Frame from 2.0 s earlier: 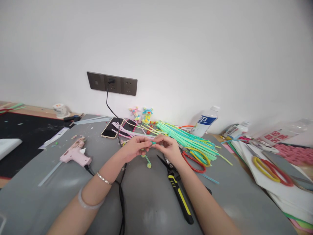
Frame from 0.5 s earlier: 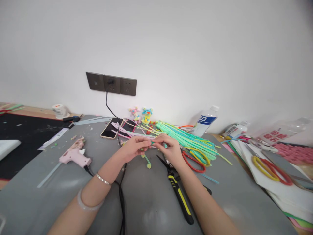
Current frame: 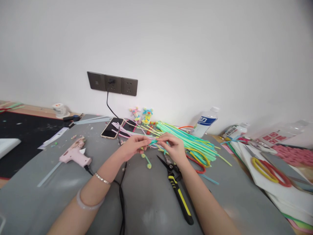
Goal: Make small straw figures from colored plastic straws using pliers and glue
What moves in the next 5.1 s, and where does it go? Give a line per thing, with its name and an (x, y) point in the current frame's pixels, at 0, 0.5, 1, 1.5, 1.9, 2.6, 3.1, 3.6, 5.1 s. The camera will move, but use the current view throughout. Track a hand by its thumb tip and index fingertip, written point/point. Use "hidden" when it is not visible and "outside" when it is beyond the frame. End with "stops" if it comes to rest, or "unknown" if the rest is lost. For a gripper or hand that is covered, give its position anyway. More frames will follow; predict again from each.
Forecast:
right hand: (158, 142)/(157, 142) (157, 142)/(156, 143) (158, 141)/(157, 140) (156, 143)/(154, 140) (156, 140)/(156, 142) (155, 142)/(156, 148) (154, 142)/(155, 146) (154, 142)/(157, 147) (146, 129)/(145, 136)

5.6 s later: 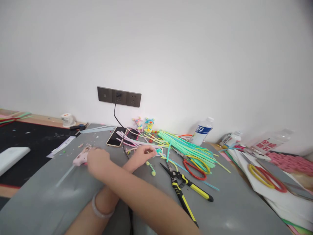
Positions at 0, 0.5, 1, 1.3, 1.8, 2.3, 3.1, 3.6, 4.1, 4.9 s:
small folded teal straw piece: (158, 151) (145, 197) (149, 137) (148, 138) (150, 139) (151, 140) (151, 140) (151, 140) (150, 139) (152, 144)
pink hot glue gun: (116, 155) (146, 150) (175, 145) (174, 151) (175, 150) (175, 149) (176, 150) (176, 149) (175, 149) (152, 116)
left hand: (159, 153)/(155, 156) (144, 193)/(141, 191) (150, 139)/(147, 143) (149, 138)/(147, 143) (151, 139)/(147, 146) (152, 140)/(148, 145) (152, 140)/(149, 145) (152, 140)/(149, 146) (151, 139)/(148, 145) (152, 144)/(149, 148)

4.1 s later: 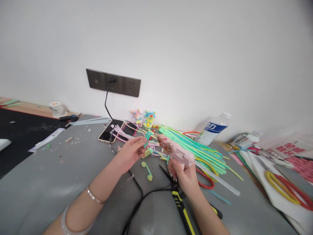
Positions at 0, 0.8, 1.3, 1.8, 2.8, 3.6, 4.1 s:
small folded teal straw piece: (147, 138) (149, 144) (150, 146) (152, 150) (157, 160) (157, 163) (157, 156)
pink hot glue gun: (178, 153) (150, 110) (58, 159) (64, 163) stops
left hand: (148, 139)/(144, 146) (149, 144)/(145, 148) (152, 148)/(148, 152) unknown
right hand: (172, 159)/(175, 170) (150, 129)/(156, 113) (62, 170)/(68, 146) (143, 142)/(143, 147) (157, 157)/(161, 159) (159, 160)/(163, 163) (160, 156)/(162, 160)

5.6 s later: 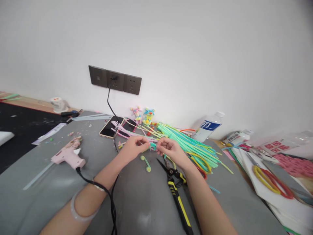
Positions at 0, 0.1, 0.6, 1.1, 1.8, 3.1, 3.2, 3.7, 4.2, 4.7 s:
left hand: (150, 144)/(148, 148) (150, 144)/(148, 148) (152, 144)/(150, 148) (154, 144)/(150, 149) (155, 144)/(151, 149) (155, 146)/(151, 151) (155, 146)/(151, 152) (155, 148)/(151, 154) (156, 150)/(151, 155) (156, 147)/(151, 154)

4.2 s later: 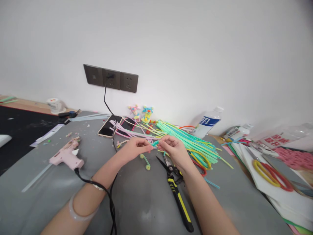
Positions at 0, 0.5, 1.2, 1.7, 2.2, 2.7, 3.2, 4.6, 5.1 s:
small folded teal straw piece: (156, 144) (155, 143) (148, 132) (147, 129) (148, 130) (148, 131) (151, 135) (155, 143) (155, 143)
left hand: (155, 147)/(150, 153) (155, 145)/(150, 152) (149, 134)/(144, 141) (147, 132)/(143, 138) (149, 133)/(144, 139) (150, 133)/(144, 140) (151, 137)/(147, 143) (155, 145)/(150, 150) (155, 145)/(150, 150)
right hand: (159, 141)/(160, 143) (159, 141)/(161, 143) (194, 128)/(190, 126) (189, 127)/(181, 132) (169, 138)/(174, 138) (173, 134)/(168, 141) (167, 135)/(168, 146) (159, 144)/(159, 144) (159, 144)/(159, 144)

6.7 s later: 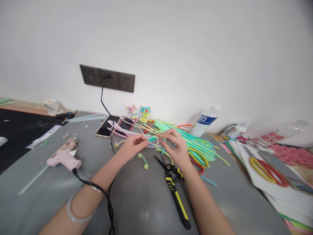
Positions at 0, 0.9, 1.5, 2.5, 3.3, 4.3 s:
small folded teal straw piece: (152, 139) (153, 141) (147, 133) stops
left hand: (151, 142)/(146, 147) (151, 143)/(147, 148) (148, 135)/(143, 141) stops
right hand: (160, 139)/(156, 137) (161, 140)/(160, 137) (182, 128)/(179, 141) (167, 133)/(169, 145) (167, 134)/(166, 137) (164, 135)/(169, 141)

